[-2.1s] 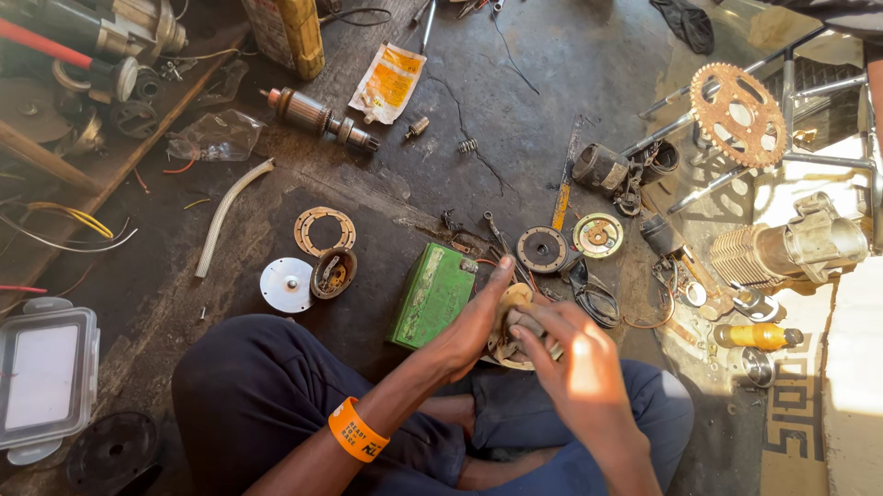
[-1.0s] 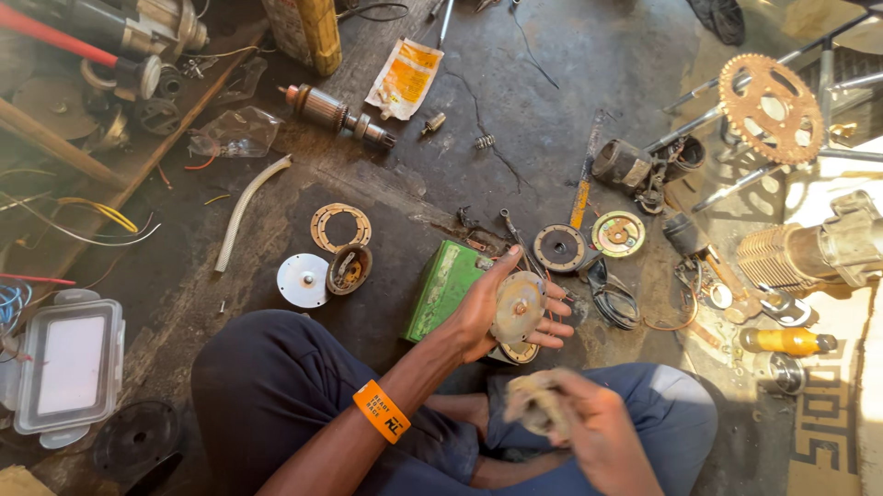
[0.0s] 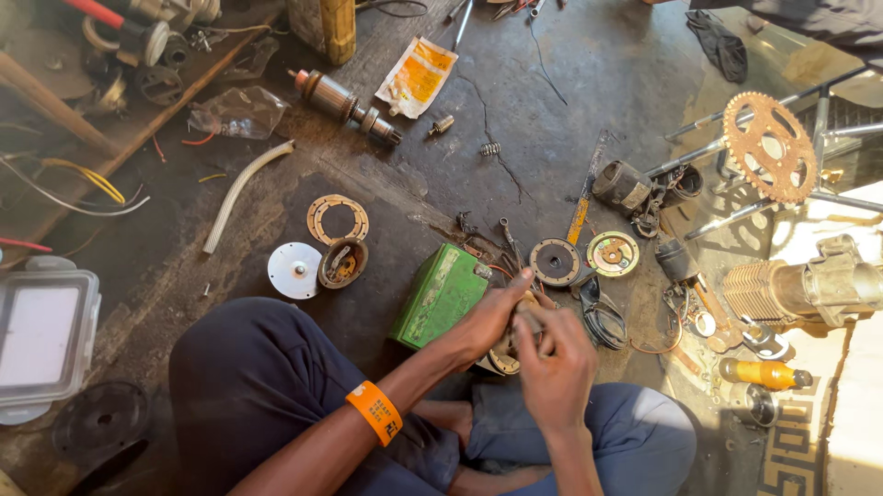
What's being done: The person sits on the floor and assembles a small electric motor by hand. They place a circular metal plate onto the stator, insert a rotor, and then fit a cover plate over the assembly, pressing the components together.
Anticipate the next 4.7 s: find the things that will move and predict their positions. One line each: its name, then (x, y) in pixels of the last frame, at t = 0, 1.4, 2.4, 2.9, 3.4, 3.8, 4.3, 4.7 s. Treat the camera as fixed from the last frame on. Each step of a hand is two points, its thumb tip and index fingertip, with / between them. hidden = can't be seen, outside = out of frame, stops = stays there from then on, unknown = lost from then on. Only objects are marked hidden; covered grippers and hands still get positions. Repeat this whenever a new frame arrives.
round tarnished metal plate with center stud: (526, 311) (516, 332) (497, 300) (501, 304) (507, 307) (513, 306) (518, 305) (529, 319)
sandpaper scrap with gasket ring: (533, 331) (514, 353) (539, 391) (537, 412) (554, 404) (567, 367) (532, 338) (529, 338)
left hand: (526, 271)/(550, 314) (534, 286)/(535, 315) (498, 245)/(538, 274) (505, 254)/(540, 280) (513, 259)/(545, 287) (518, 263)/(546, 300) (525, 270)/(543, 308) (535, 282)/(535, 306)
right hand: (521, 319)/(528, 308) (514, 344)/(518, 348) (584, 396)/(539, 362) (546, 410)/(541, 389) (561, 398)/(559, 382) (565, 360)/(582, 343) (533, 348)/(529, 336) (511, 336)/(509, 333)

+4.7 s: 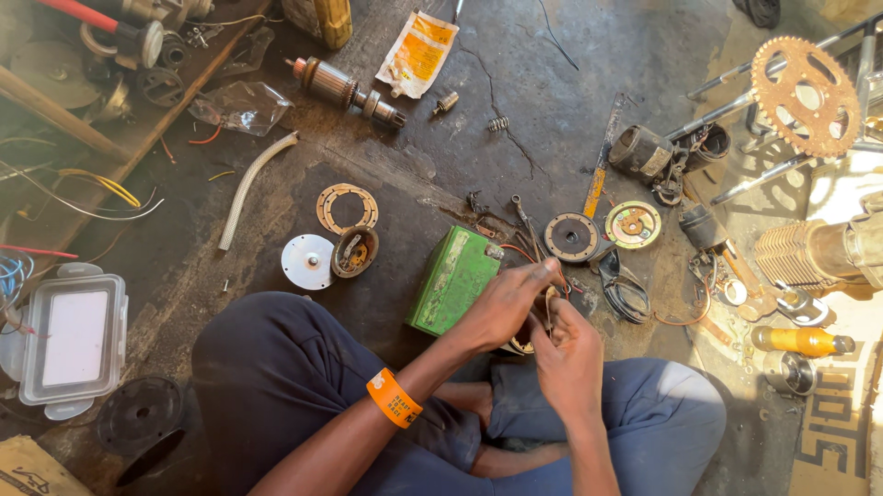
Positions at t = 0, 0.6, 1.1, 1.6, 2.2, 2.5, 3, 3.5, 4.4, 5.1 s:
round tarnished metal plate with center stud: (546, 298) hidden hidden hidden hidden (535, 315) (540, 317) (540, 321) (538, 330) (517, 315)
sandpaper scrap with gasket ring: (548, 317) (545, 333) hidden hidden (528, 369) (507, 427) (641, 363) (586, 317) (575, 310) (505, 371)
left hand: (550, 260)/(553, 285) (550, 282)/(550, 308) (548, 278)/(550, 303) (564, 279)/(557, 309) (561, 288)/(566, 324) (526, 239)/(581, 294) (505, 228)/(595, 279) (525, 246)/(585, 292) (527, 240)/(574, 295) (504, 217)/(574, 302)
right hand: (529, 316)/(528, 313) (537, 329)/(530, 326) (528, 331)/(516, 332) (539, 332)/(542, 338) (534, 338)/(528, 353) (508, 429)/(504, 443) (619, 362)/(619, 342) (569, 307)/(581, 307) (553, 315)/(560, 297) (514, 408)/(502, 384)

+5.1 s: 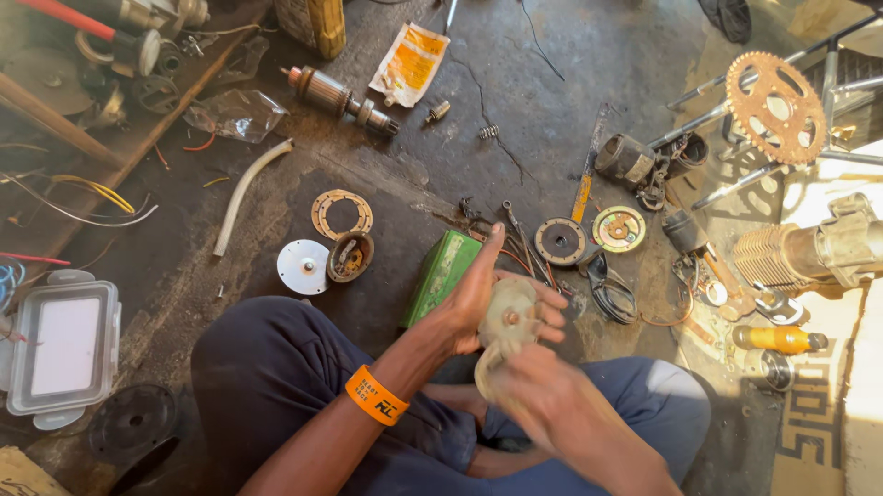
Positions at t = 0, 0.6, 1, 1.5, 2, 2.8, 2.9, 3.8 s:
round tarnished metal plate with center stud: (510, 317) (515, 284) (513, 290) (514, 287) (520, 288) (529, 285) (528, 290) (526, 309)
sandpaper scrap with gasket ring: (499, 372) (539, 313) (524, 321) (542, 316) (565, 303) (543, 306) (544, 314) (532, 432)
left hand: (497, 221)/(564, 303) (485, 225)/(542, 258) (485, 228)/(543, 262) (484, 227)/(541, 256) (492, 225)/(549, 254) (521, 242)/(556, 276) (524, 247)/(552, 281) (507, 238)/(566, 280)
right hand: (509, 407)/(497, 385) (524, 310)/(523, 307) (516, 318)/(510, 316) (519, 313)/(521, 307) (549, 300)/(546, 297) (535, 311)/(544, 293) (535, 315)/(543, 315) (543, 425)/(536, 456)

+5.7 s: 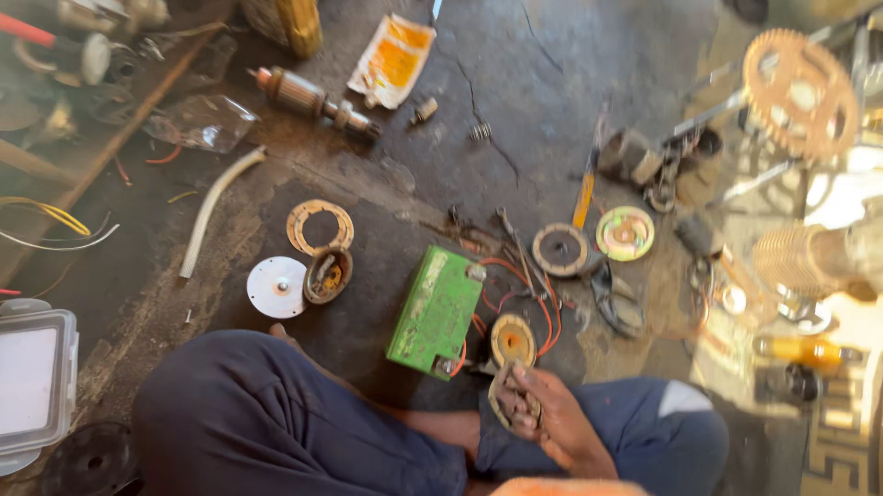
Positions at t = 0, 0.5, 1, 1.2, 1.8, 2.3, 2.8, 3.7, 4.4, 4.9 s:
round tarnished metal plate with center stud: hidden (519, 317) (550, 326) (551, 310) (586, 314) (565, 308) (536, 289) (490, 268) stops
sandpaper scrap with gasket ring: (515, 400) (611, 363) (548, 363) (562, 342) (544, 361) (533, 364) (576, 368) (572, 342) (592, 318) (596, 325)
round black housing with brass-colored face: (512, 340) (512, 340) (512, 340) (512, 340) (512, 340) (512, 340) (512, 340) (503, 339) (553, 329) (546, 322)
right hand: (520, 371)/(508, 387) (612, 365)/(585, 371) (568, 336)/(559, 351) (550, 331)/(546, 351) (572, 326)/(571, 335) (575, 319)/(573, 344) (600, 339)/(577, 342) (559, 334)/(562, 336) (572, 318)/(576, 303) (570, 332)/(574, 324)

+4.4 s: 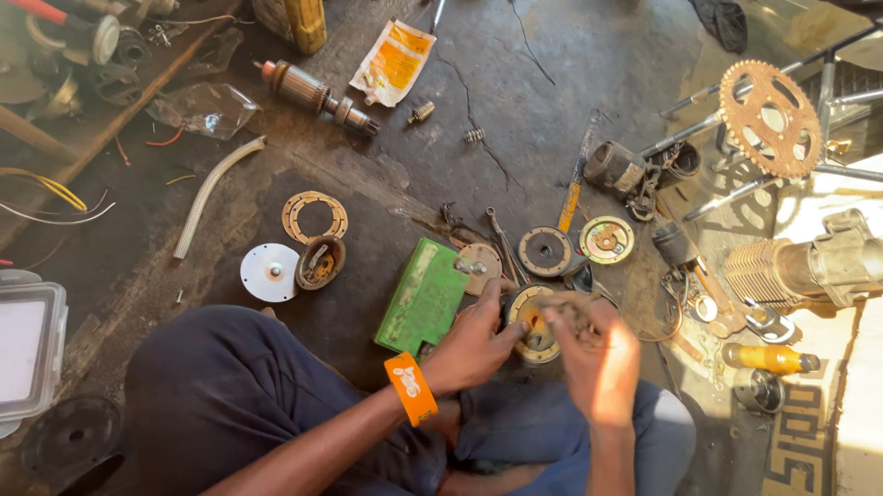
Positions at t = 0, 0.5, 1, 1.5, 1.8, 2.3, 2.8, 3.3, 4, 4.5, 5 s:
sandpaper scrap with gasket ring: (571, 318) (575, 326) (542, 341) (533, 342) (563, 332) (551, 323) (617, 333) hidden hidden (512, 319) (492, 316)
round black housing with brass-colored face: (534, 324) (527, 316) (525, 312) (527, 312) (528, 313) (530, 305) (555, 315) (558, 334) (593, 416) (490, 272) (430, 247)
left hand: (526, 330)/(513, 291) (515, 335)/(517, 269) (515, 326)/(524, 280) (510, 322)/(529, 279) (512, 316)/(531, 276) (510, 312)/(532, 265) (508, 337)/(553, 262) (505, 352)/(561, 275) (526, 406)/(587, 364) (477, 310)/(531, 254) (427, 260)/(458, 224)
right hand: (552, 317)/(557, 304) (550, 331)/(555, 323) (531, 347)/(530, 331) (523, 352)/(525, 337) (550, 332)/(551, 314) (544, 331)/(548, 315) (630, 341)/(619, 335) (569, 317)/(550, 299) (544, 316)/(530, 307) (527, 322)/(526, 319) (510, 325)/(509, 324)

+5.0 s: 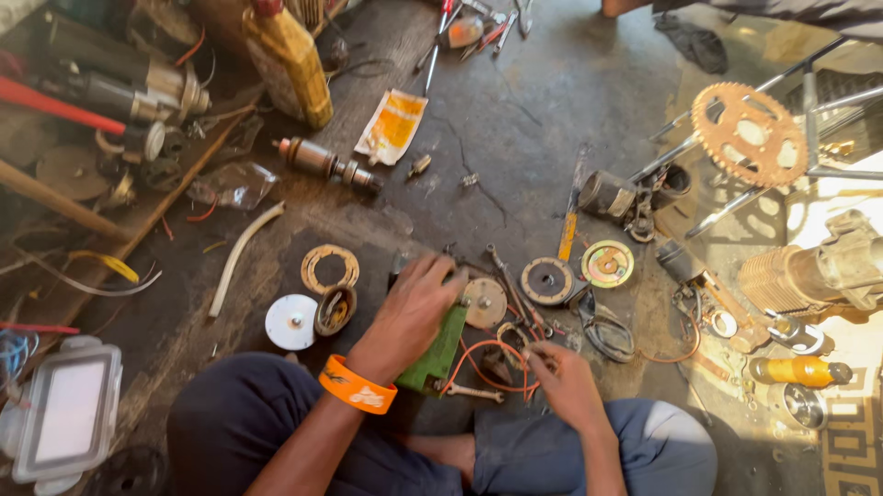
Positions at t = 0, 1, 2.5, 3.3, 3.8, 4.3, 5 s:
round black housing with brass-colored face: (430, 282) (473, 291) (538, 275) (521, 289) (512, 271) (546, 322) (508, 344)
left hand: (436, 297)/(461, 260) (463, 276)/(466, 252) (534, 289)/(551, 249) (504, 266)/(510, 255) (490, 250)/(498, 241) (519, 300)/(545, 278) (505, 343)/(503, 305)
right hand: (529, 356)/(529, 355) (497, 349)/(501, 303) (518, 339)/(568, 281) (538, 361)/(573, 305) (532, 339)/(540, 310) (589, 326)/(558, 297) (552, 332)/(514, 312)

